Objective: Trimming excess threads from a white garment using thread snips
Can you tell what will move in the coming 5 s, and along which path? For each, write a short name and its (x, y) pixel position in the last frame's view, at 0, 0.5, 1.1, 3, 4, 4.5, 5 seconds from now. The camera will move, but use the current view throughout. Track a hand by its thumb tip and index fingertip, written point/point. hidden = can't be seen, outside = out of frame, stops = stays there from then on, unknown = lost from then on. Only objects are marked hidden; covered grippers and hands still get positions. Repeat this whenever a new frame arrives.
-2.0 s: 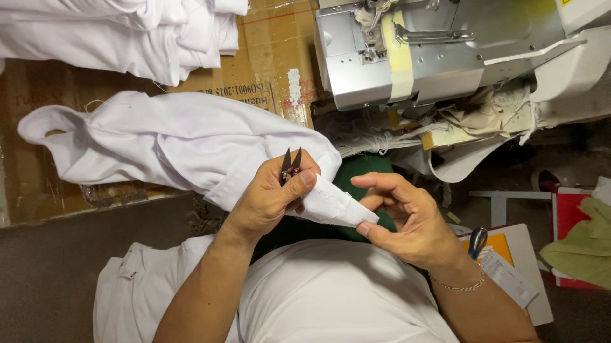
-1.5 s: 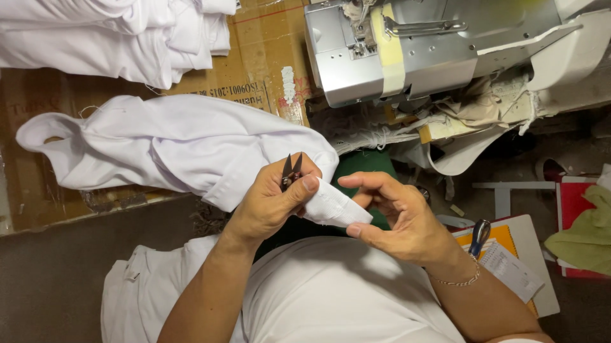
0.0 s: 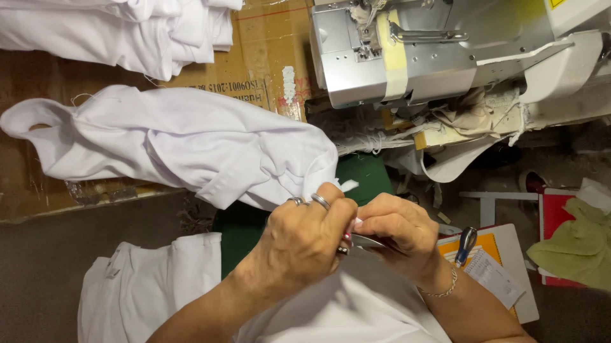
thread snips: (346, 243) (328, 259) (276, 231) hidden (339, 218) (338, 220) (335, 224)
left hand: (346, 212)/(344, 217) (329, 226)/(348, 217) (295, 206)/(301, 214) outside/(355, 308) (342, 226)/(341, 196) (347, 227)/(342, 198) (344, 231)/(347, 199)
right hand: (355, 239)/(359, 227) (351, 233)/(362, 227) (357, 223)/(365, 227) (371, 202)/(365, 212) (369, 205)/(368, 219) (363, 211)/(360, 220) (365, 213)/(360, 217)

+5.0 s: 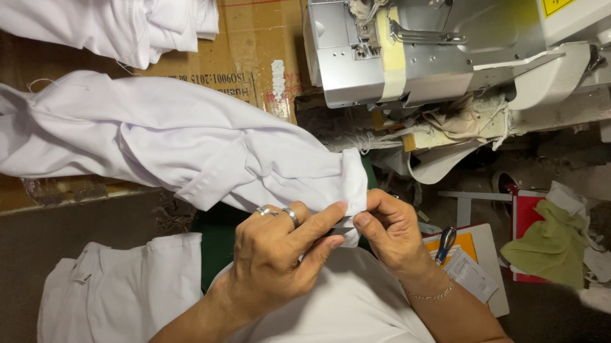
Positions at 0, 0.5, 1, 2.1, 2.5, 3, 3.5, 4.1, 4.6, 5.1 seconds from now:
left hand: (339, 236)/(343, 202) (338, 237)/(341, 203) (335, 237)/(337, 204) (336, 237)/(333, 207) (336, 241)/(337, 210) (337, 240)/(335, 210) (337, 242)/(337, 210) (327, 239)/(336, 212) (334, 243)/(338, 212) (334, 241)/(337, 210)

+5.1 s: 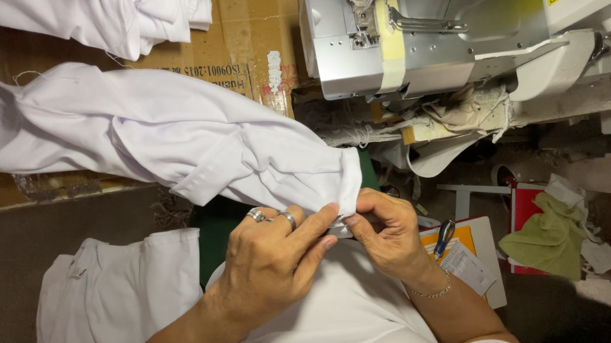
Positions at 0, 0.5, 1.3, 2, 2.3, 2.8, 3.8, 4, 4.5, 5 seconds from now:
thread snips: (327, 230) (318, 231) (303, 209) (336, 223) (318, 203) (301, 215) (319, 221) (319, 221) (318, 222) (299, 213)
left hand: (333, 236)/(336, 204) (327, 244)/(332, 208) (323, 212)/(324, 210) (333, 215)/(335, 206) (307, 217)/(318, 196) (310, 214)/(311, 200) (332, 226)/(327, 201) (331, 226)/(328, 201) (331, 227)/(329, 200) (316, 215)/(308, 196)
right hand: (348, 216)/(342, 215) (351, 218)/(340, 219) (351, 216)/(340, 198) (352, 215)/(338, 217) (354, 204)/(345, 212) (354, 202)/(345, 206) (351, 205)/(344, 212) (352, 206)/(345, 214) (349, 211)/(345, 211) (352, 210)/(347, 200)

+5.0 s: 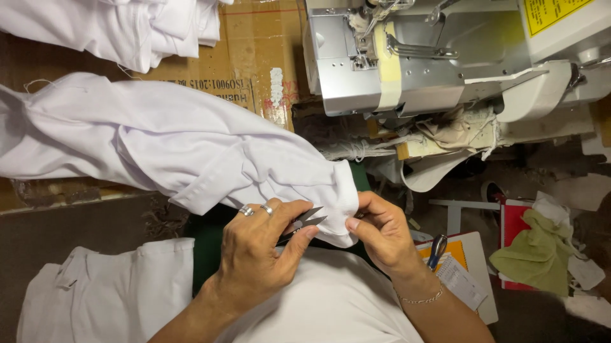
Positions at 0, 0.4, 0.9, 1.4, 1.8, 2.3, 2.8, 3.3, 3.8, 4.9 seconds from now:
thread snips: (299, 223) (308, 227) (321, 234) (323, 234) (322, 234) stops
left hand: (315, 226)/(308, 207) (323, 231)/(318, 212) (334, 237)/(329, 216) (337, 238)/(332, 215) (339, 239)/(330, 214) (333, 240)/(330, 215) (330, 242)/(331, 220) (334, 242)/(327, 218) (321, 240)/(328, 235) (330, 237)/(325, 224)
right hand: (349, 222)/(344, 212) (349, 223)/(342, 210) (352, 221)/(348, 204) (352, 223)/(355, 195) (352, 222)/(354, 195) (354, 222)/(355, 194) (351, 221)/(351, 196) (341, 234)/(347, 193) (333, 235)/(344, 194) (346, 223)/(347, 182)

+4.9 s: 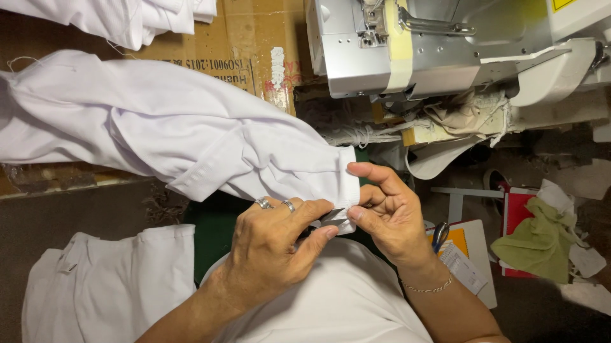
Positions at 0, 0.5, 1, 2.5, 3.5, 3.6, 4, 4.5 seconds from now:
thread snips: (321, 221) (320, 224) (318, 233) (317, 225) stops
left hand: (334, 225)/(328, 211) (337, 228)/(328, 213) (342, 244)/(333, 224) (331, 235)/(326, 220) (327, 231)/(328, 209) stops
right hand: (350, 210)/(351, 168) (347, 214)/(349, 171) (326, 227)/(329, 179) (346, 211)/(345, 173) (346, 210)/(346, 170) (346, 211)/(346, 171) (346, 211)/(346, 173) (346, 216)/(349, 175)

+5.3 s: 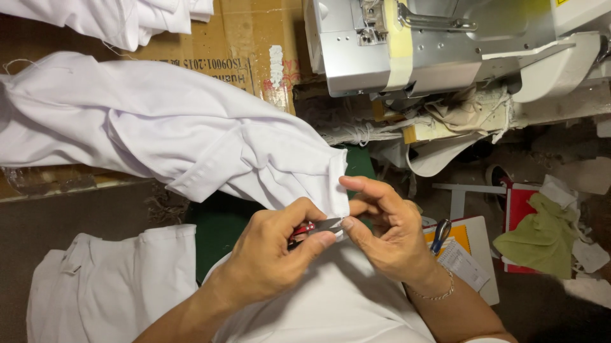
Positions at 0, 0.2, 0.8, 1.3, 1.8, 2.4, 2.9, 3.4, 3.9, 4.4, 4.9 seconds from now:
thread snips: (311, 229) (313, 231) (299, 243) (306, 232) (290, 208) (288, 204) (289, 207) (280, 204) (284, 208) (280, 198) (285, 199)
left hand: (329, 235)/(318, 232) (332, 238)/(315, 236) (329, 256)/(309, 253) (299, 234)/(323, 204) (319, 210)/(320, 216) (317, 203)/(318, 216) (318, 208)/(318, 220) (308, 204)/(310, 217) (313, 203)/(315, 215) (306, 197)/(310, 211) (311, 199)/(316, 213)
right hand: (342, 221)/(346, 181) (344, 219)/(347, 172) (340, 218)/(341, 178) (345, 214)/(338, 182) (343, 209)/(337, 224) (346, 206)/(347, 189) (330, 213)/(330, 214) (354, 212)/(357, 216) (323, 209)/(324, 210) (356, 202)/(356, 207) (323, 211)/(322, 207)

